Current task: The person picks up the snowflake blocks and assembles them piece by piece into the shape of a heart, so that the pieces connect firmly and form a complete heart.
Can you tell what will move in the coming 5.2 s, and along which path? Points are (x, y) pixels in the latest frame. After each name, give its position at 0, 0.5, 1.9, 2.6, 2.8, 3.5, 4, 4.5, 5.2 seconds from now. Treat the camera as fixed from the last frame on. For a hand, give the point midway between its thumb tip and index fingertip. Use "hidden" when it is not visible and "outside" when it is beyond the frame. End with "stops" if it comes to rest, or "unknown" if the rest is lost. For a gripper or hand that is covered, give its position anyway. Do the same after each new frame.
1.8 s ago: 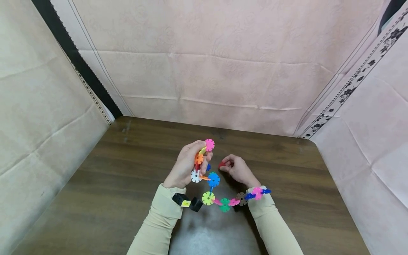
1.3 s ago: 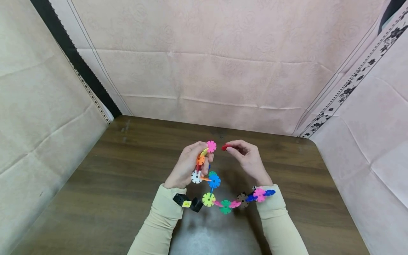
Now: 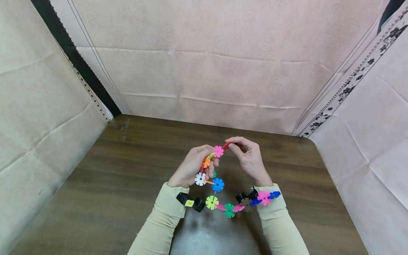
multicolored snowflake block chain: (217, 185) (219, 186) (222, 189) (222, 189) (220, 190) (209, 185) (205, 179) (205, 177) (213, 186)
red snowflake block: (226, 146) (225, 147) (226, 149) (224, 149) (223, 149) (210, 144) (200, 139) (199, 137) (211, 145)
green snowflake block: (215, 174) (215, 174) (215, 174) (215, 174) (215, 174) (215, 174) (212, 172) (214, 172) (221, 142)
left hand: (216, 153) (217, 153) (219, 154) (220, 151) (221, 151) (207, 148) (197, 145) (196, 143) (207, 150)
right hand: (227, 144) (225, 146) (225, 149) (223, 148) (222, 149) (213, 163) (210, 171) (211, 174) (221, 141)

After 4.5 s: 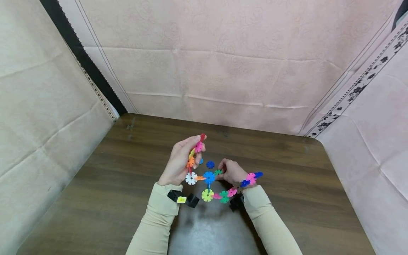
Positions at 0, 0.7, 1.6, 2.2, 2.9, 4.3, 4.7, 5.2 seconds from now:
multicolored snowflake block chain: (209, 178) (217, 187) (220, 191) (219, 193) (212, 189) (207, 185) (208, 185) (211, 187)
red snowflake block: (203, 137) (215, 145) (219, 149) (219, 151) (208, 147) (198, 144) (200, 145) (201, 146)
green snowflake block: (218, 173) (224, 143) (224, 144) (223, 146) (211, 141) (194, 137) (197, 137) (199, 139)
left hand: (200, 143) (211, 150) (218, 150) (218, 150) (207, 145) (198, 142) (200, 140) (201, 142)
right hand: (216, 174) (226, 141) (226, 141) (223, 141) (218, 147) (206, 165) (210, 166) (214, 165)

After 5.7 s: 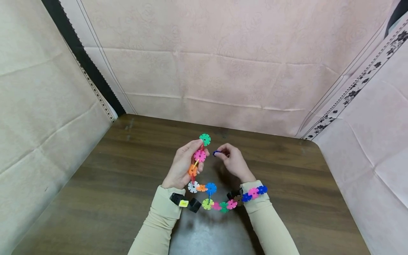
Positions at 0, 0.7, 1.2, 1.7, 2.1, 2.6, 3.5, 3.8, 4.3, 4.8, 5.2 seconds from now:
multicolored snowflake block chain: (211, 188) (212, 193) (212, 194) (212, 197) (212, 198) (211, 199) (212, 197) (206, 184) (208, 160) (207, 123) (201, 119)
red snowflake block: (203, 147) (209, 151) (211, 152) (214, 155) (215, 157) (216, 158) (217, 157) (222, 154) (238, 134) (239, 124) (226, 133)
green snowflake block: (205, 140) (212, 144) (215, 146) (219, 149) (221, 150) (222, 152) (223, 151) (229, 149) (246, 134) (243, 130) (227, 140)
dark blue snowflake block: (217, 152) (223, 140) (224, 140) (227, 140) (227, 142) (226, 145) (231, 147) (237, 146) (256, 134) (249, 137) (230, 148)
left hand: (202, 144) (208, 147) (210, 148) (213, 151) (215, 153) (216, 154) (215, 150) (212, 145) (176, 138) (200, 143) (194, 134)
right hand: (216, 153) (225, 140) (224, 139) (227, 138) (226, 141) (225, 144) (228, 146) (235, 145) (253, 135) (246, 139) (227, 150)

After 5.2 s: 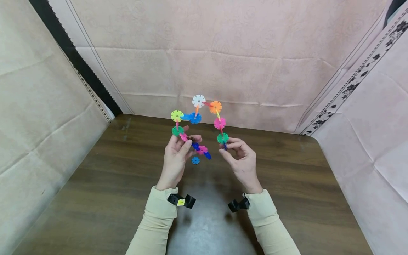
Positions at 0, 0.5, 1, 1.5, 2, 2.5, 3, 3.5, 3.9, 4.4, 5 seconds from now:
multicolored snowflake block chain: (196, 118) (197, 121) (194, 123) (187, 123) (179, 121) (180, 120) (180, 118) (183, 119) (178, 120) (178, 116) (178, 116)
red snowflake block: (221, 131) (220, 136) (216, 137) (210, 136) (204, 132) (204, 132) (205, 130) (208, 131) (204, 133) (204, 129) (204, 129)
green snowflake block: (222, 138) (220, 142) (215, 144) (209, 142) (204, 138) (204, 138) (205, 136) (208, 138) (206, 140) (206, 136) (205, 136)
dark blue snowflake block: (225, 147) (219, 149) (215, 150) (210, 149) (204, 145) stops
light blue snowflake block: (196, 161) (196, 161) (196, 161) (196, 161) (196, 161) (196, 161) (208, 153) stops
left hand: (188, 133) (189, 134) (187, 135) (180, 133) (173, 131) (174, 131) (175, 130) (178, 130) stops
right hand: (223, 149) (221, 146) (215, 147) (210, 151) (197, 160) (196, 161) (210, 158) (209, 157) stops

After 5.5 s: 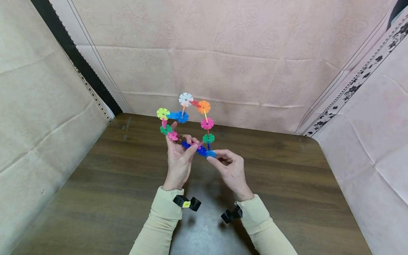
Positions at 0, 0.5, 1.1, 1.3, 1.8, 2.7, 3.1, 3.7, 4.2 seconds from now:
multicolored snowflake block chain: (182, 118) (181, 122) (182, 127) (184, 128) (189, 130) (197, 107) (200, 118) (195, 157) (207, 127)
red snowflake block: (208, 132) (207, 136) (210, 143) (211, 145) (212, 147) (219, 123) (224, 136) (222, 146) (222, 155)
green snowflake block: (208, 138) (209, 143) (213, 146) (214, 147) (214, 149) (220, 131) (223, 142) (221, 152) (220, 160)
dark blue snowflake block: (209, 147) (209, 149) hidden hidden hidden (220, 140) (223, 149) (219, 159) (216, 168)
light blue snowflake block: (211, 154) (211, 155) (214, 156) (215, 157) (214, 158) (219, 152) (219, 154) (217, 158) (212, 161)
left hand: (184, 132) (186, 136) (190, 139) (191, 139) (192, 140) (208, 143) (209, 143) (208, 150) (208, 153)
right hand: (209, 155) (208, 158) (210, 158) (210, 158) (210, 160) (216, 155) (216, 156) (222, 154) (216, 166)

